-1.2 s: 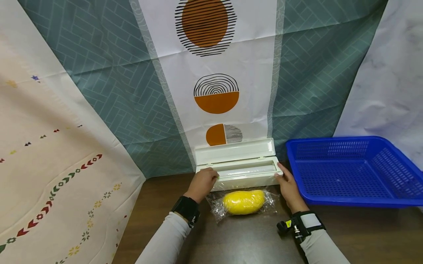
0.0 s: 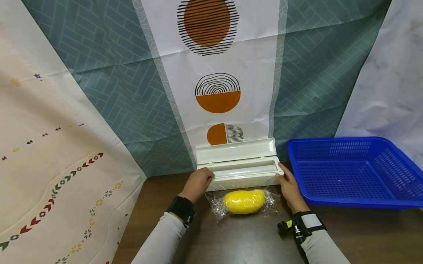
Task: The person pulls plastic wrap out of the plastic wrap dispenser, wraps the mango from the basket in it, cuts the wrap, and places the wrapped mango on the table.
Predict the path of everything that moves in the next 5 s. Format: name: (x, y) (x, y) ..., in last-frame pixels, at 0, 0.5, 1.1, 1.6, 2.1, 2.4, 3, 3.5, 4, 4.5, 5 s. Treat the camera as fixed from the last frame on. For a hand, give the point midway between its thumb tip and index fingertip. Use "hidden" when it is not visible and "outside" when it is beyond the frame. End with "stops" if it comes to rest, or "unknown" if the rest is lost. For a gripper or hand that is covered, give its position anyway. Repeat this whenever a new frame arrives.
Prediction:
left hand: (212, 178) (208, 179) (205, 179) (203, 180) (201, 180) (199, 180) (199, 180) (197, 177) (219, 188) (234, 196) (235, 201)

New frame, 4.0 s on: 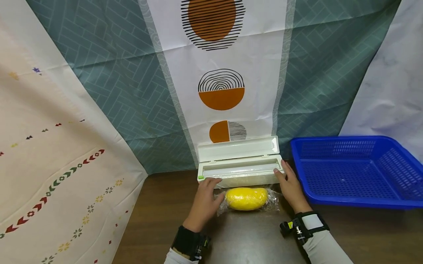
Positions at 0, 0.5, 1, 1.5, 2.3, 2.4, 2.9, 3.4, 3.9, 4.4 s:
yellow mango in clear plastic wrap: (247, 199) (247, 198) (246, 199) (245, 198) (244, 197) (244, 197) (239, 196) (238, 195) (240, 197) (243, 196)
left hand: (221, 186) (237, 195) (238, 200) (233, 199) (233, 199) (233, 199) (231, 194) (226, 192) (223, 193) (237, 194)
right hand: (278, 164) (264, 168) (246, 194) (247, 198) (248, 196) (248, 196) (244, 190) (242, 193) (243, 195) (245, 197)

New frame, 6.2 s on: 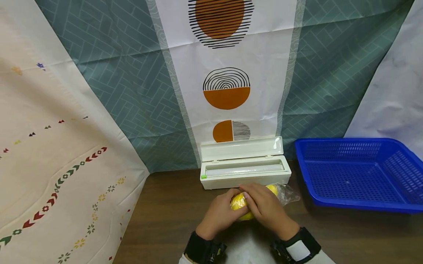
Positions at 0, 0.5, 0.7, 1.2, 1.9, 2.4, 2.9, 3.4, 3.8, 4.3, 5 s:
left hand: (244, 200) (244, 202) (244, 201) (242, 199) (241, 196) (243, 198) (228, 181) (247, 189) (241, 186) (235, 183) (233, 187)
right hand: (240, 191) (247, 187) (251, 184) (261, 179) (263, 178) (265, 181) (266, 180) (265, 181) (270, 179) (268, 180) (264, 183)

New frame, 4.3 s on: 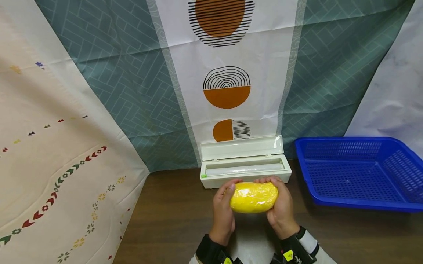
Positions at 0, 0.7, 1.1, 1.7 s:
yellow mango in clear plastic wrap: (254, 197) (250, 201) (245, 196) (248, 203)
left hand: (236, 183) (233, 186) (226, 180) (233, 193)
right hand: (268, 179) (264, 182) (259, 178) (254, 190)

